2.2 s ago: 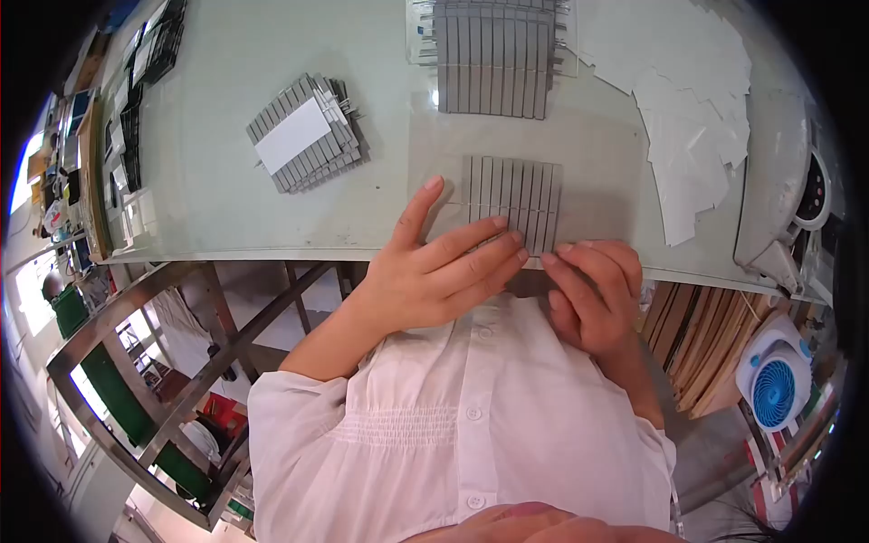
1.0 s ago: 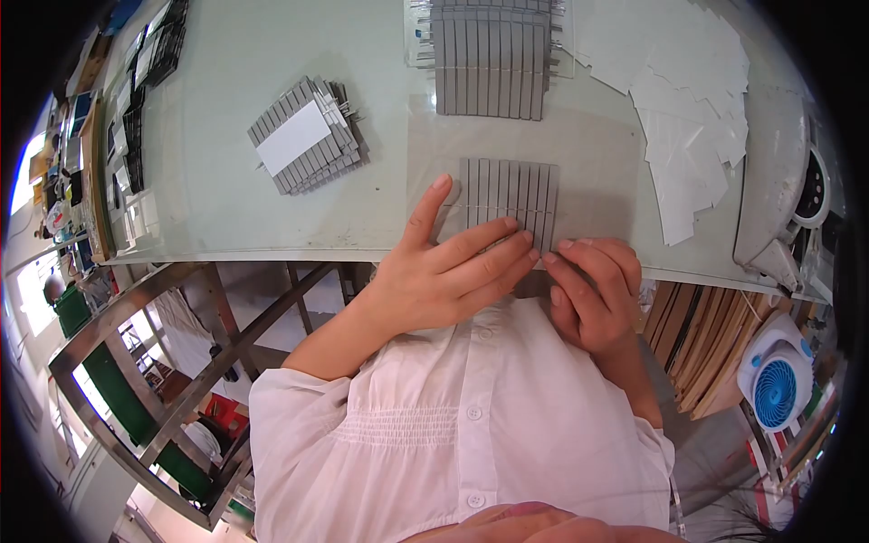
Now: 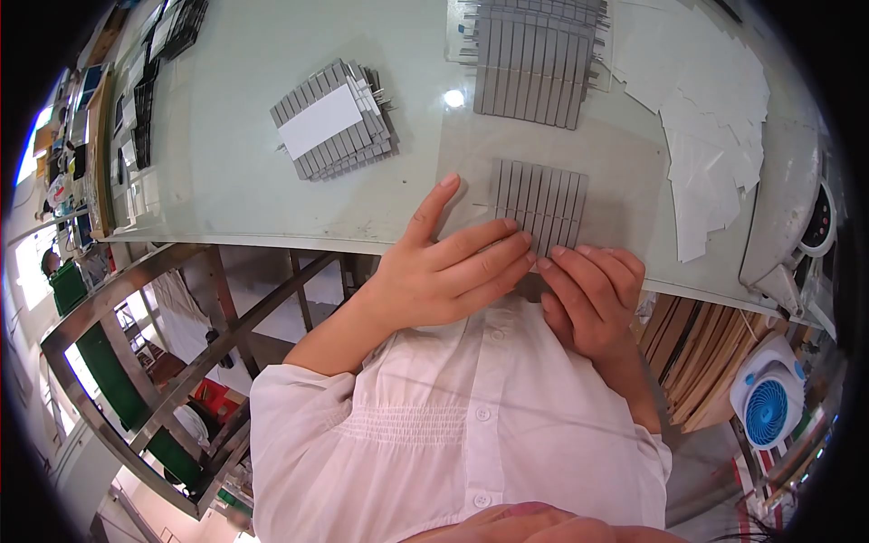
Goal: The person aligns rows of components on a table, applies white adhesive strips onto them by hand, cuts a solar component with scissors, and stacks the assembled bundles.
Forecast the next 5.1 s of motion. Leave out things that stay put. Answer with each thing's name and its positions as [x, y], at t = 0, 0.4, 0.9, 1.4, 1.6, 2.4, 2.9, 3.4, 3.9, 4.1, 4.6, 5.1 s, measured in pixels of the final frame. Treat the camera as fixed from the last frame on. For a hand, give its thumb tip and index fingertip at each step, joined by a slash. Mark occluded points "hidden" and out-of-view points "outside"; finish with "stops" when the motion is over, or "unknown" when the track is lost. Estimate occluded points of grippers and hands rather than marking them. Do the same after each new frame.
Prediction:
left hand: [513, 274]/[523, 257] [507, 275]/[516, 259] [473, 264]/[480, 232] [473, 265]/[482, 232] [474, 267]/[487, 232] [479, 269]/[493, 225] [480, 276]/[490, 240] [486, 279]/[507, 249] [496, 282]/[510, 256] [500, 281]/[513, 252] [498, 285]/[514, 255] [495, 289]/[512, 271]
right hand: [545, 288]/[542, 263] [552, 293]/[549, 267] [528, 293]/[521, 269] [505, 289]/[502, 258] [558, 290]/[558, 259] [536, 298]/[534, 259] [527, 299]/[527, 262] [525, 293]/[527, 259] [541, 297]/[543, 264] [534, 293]/[536, 258] [640, 285]/[654, 252] [662, 283]/[674, 272]

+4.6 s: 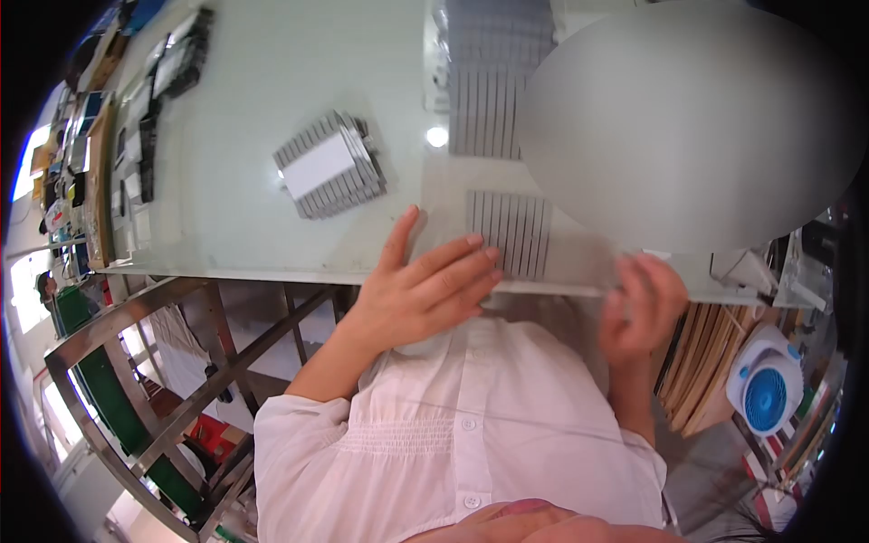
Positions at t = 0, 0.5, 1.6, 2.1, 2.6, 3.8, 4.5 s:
white paper strip: hidden [641, 252] [519, 327] [539, 254] [468, 313] [508, 233] [507, 233]
left hand: [480, 305]/[492, 276] [477, 308]/[490, 290] [488, 327]/[499, 312] [449, 280]/[455, 253] [454, 280]/[477, 261] [455, 277]/[461, 240] [456, 280]/[460, 245]
right hand: [610, 291]/[620, 259] [634, 288]/[644, 277] [519, 347]/[526, 343] [554, 277]/[581, 245] [494, 322]/[489, 304] [528, 251]/[537, 211] [630, 287]/[634, 269]

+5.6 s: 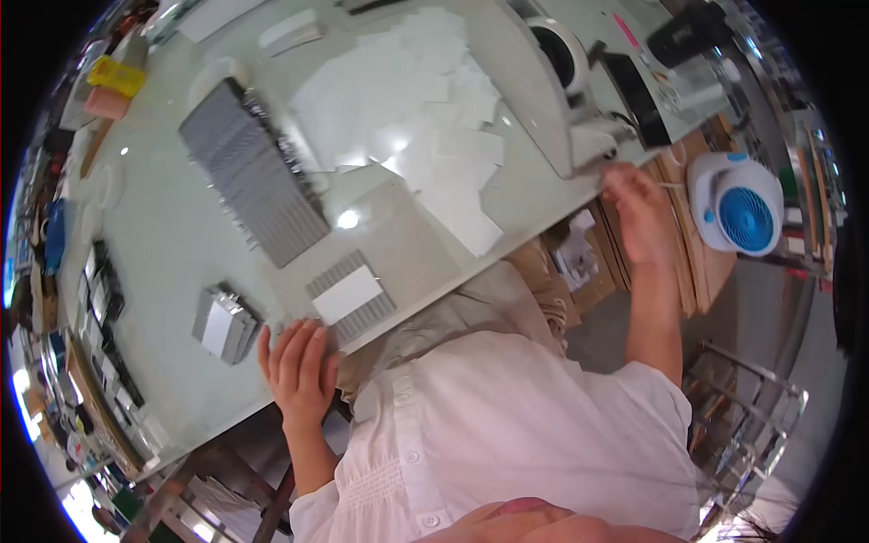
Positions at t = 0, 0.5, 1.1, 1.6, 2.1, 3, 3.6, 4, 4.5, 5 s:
thin clear tape strip: hidden [394, 339] [395, 372] [355, 313] [352, 317] hidden hidden hidden hidden hidden
left hand: [332, 350]/[321, 329] [392, 371]/[379, 353] [376, 383]/[368, 381] [340, 328]/[316, 321] [336, 331]/[317, 322] [366, 345]/[364, 339] [370, 340]/[366, 336] [367, 339]/[366, 335] [362, 359]/[335, 330] [385, 357]/[342, 295]
right hand: [613, 177]/[609, 179] [419, 345]/[409, 343] [414, 365]/[410, 360] [382, 297]/[362, 288] [390, 301]/[380, 290] [399, 330]/[380, 322] [402, 327]/[380, 321] [396, 327]/[374, 315] [420, 293]/[402, 281] [419, 289]/[403, 281]

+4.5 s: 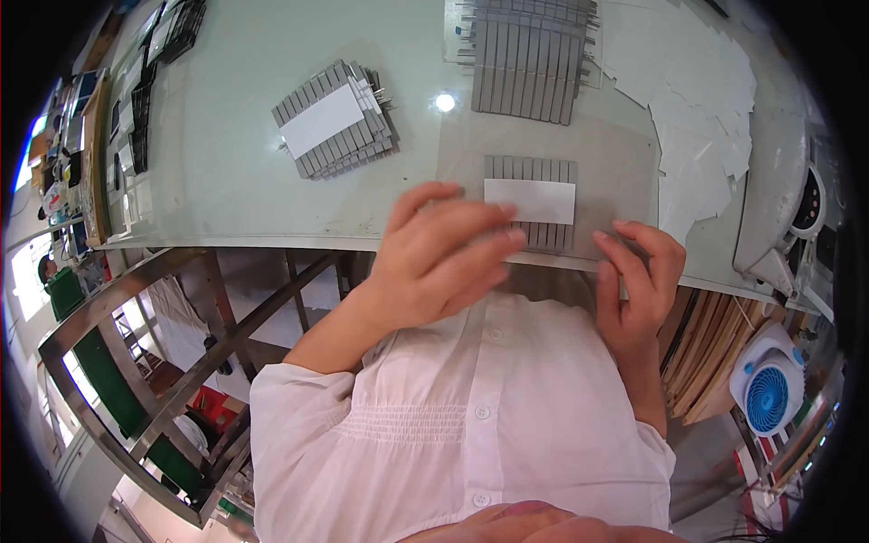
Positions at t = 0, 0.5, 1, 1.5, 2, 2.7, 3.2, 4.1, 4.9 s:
grey slatted solar cell panel: [530, 202] [531, 206] [547, 234] [338, 116] [328, 119] stops
white paper strip: [530, 201] [537, 201] [548, 235] [338, 115] [328, 119] stops
grey slatted solar cell panel: [525, 73] [525, 73] [525, 73] [527, 79] [526, 184] [529, 200] stops
left hand: [501, 279]/[514, 235] [510, 287]/[522, 194] [518, 287]/[561, 211] [382, 182]/[293, 94] [486, 260]/[479, 208] [482, 270]/[486, 223] [476, 273]/[476, 223] [482, 272]/[497, 237] [477, 269]/[497, 235]
right hand: [602, 259]/[599, 236] [602, 254]/[596, 235] [606, 251]/[598, 229] [544, 203]/[536, 155] [539, 285]/[537, 252] [513, 278]/[505, 247] [522, 282]/[515, 253] stops

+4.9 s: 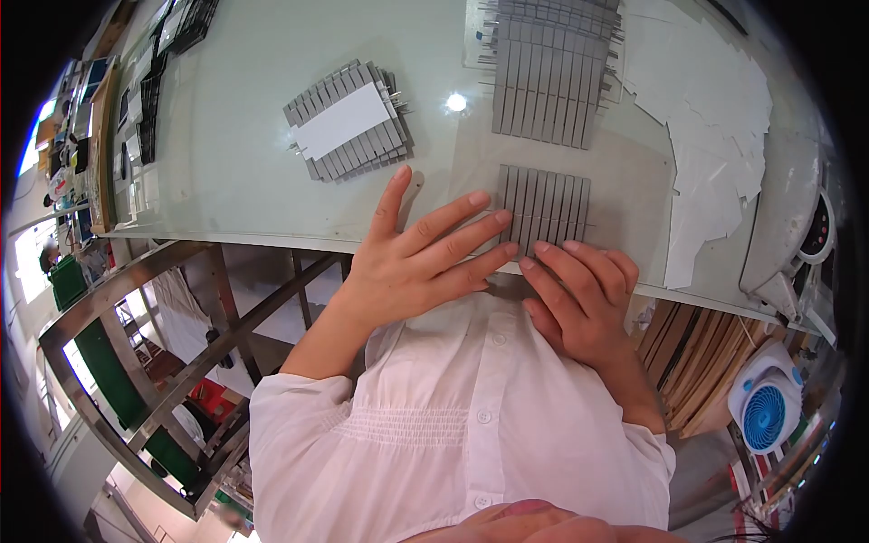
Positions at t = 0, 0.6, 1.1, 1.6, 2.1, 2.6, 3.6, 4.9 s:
white paper strip: hidden hidden hidden [682, 260] [682, 260] [682, 260] [674, 254] [544, 321]
left hand: [486, 279]/[509, 246] [511, 282]/[523, 256] [513, 283]/[529, 262] [516, 285]/[530, 265] [526, 284]/[540, 263] [524, 274]/[547, 267] [501, 298]/[510, 308] [503, 319]/[514, 297]
right hand: [530, 297]/[528, 264] [545, 293]/[541, 265] [551, 294]/[551, 268] [565, 296]/[565, 271] [569, 293]/[568, 268] [575, 295]/[575, 270] [661, 286]/[669, 280] [546, 341]/[571, 331]

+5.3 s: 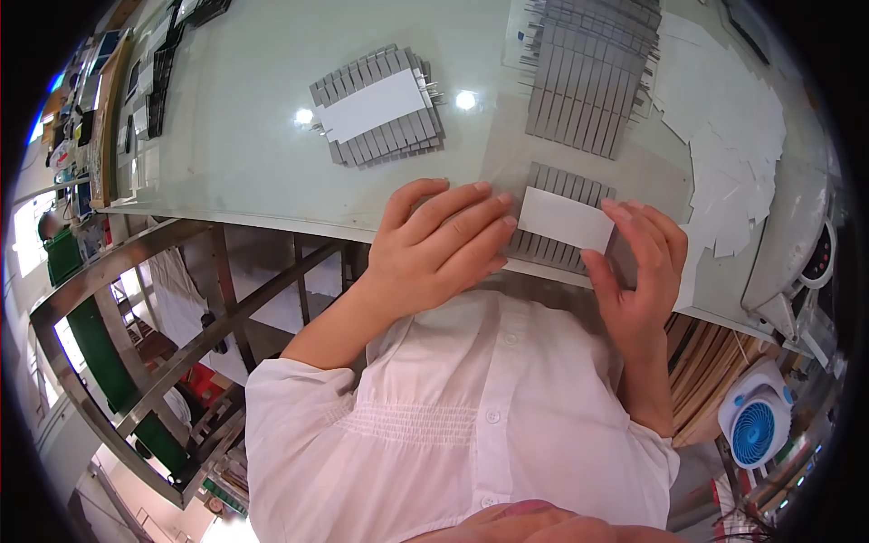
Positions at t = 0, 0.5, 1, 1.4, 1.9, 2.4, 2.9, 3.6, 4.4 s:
thin clear tape strip: hidden hidden hidden hidden [797, 326] [724, 319] [577, 303] [563, 244] hidden
left hand: [504, 252]/[505, 219] [505, 250]/[512, 217] [501, 251]/[514, 216] [502, 253]/[514, 214] [480, 263]/[486, 229] [515, 300]/[531, 268] [526, 321]/[555, 310] [519, 247]/[531, 216] [499, 239]/[514, 227]
right hand: [585, 246]/[613, 210] [584, 242]/[609, 205] [759, 321]/[779, 307] [791, 356]/[803, 346] [796, 350]/[791, 347] [745, 331]/[742, 332] [582, 321]/[594, 310] [591, 259]/[604, 221] [606, 275]/[612, 254]

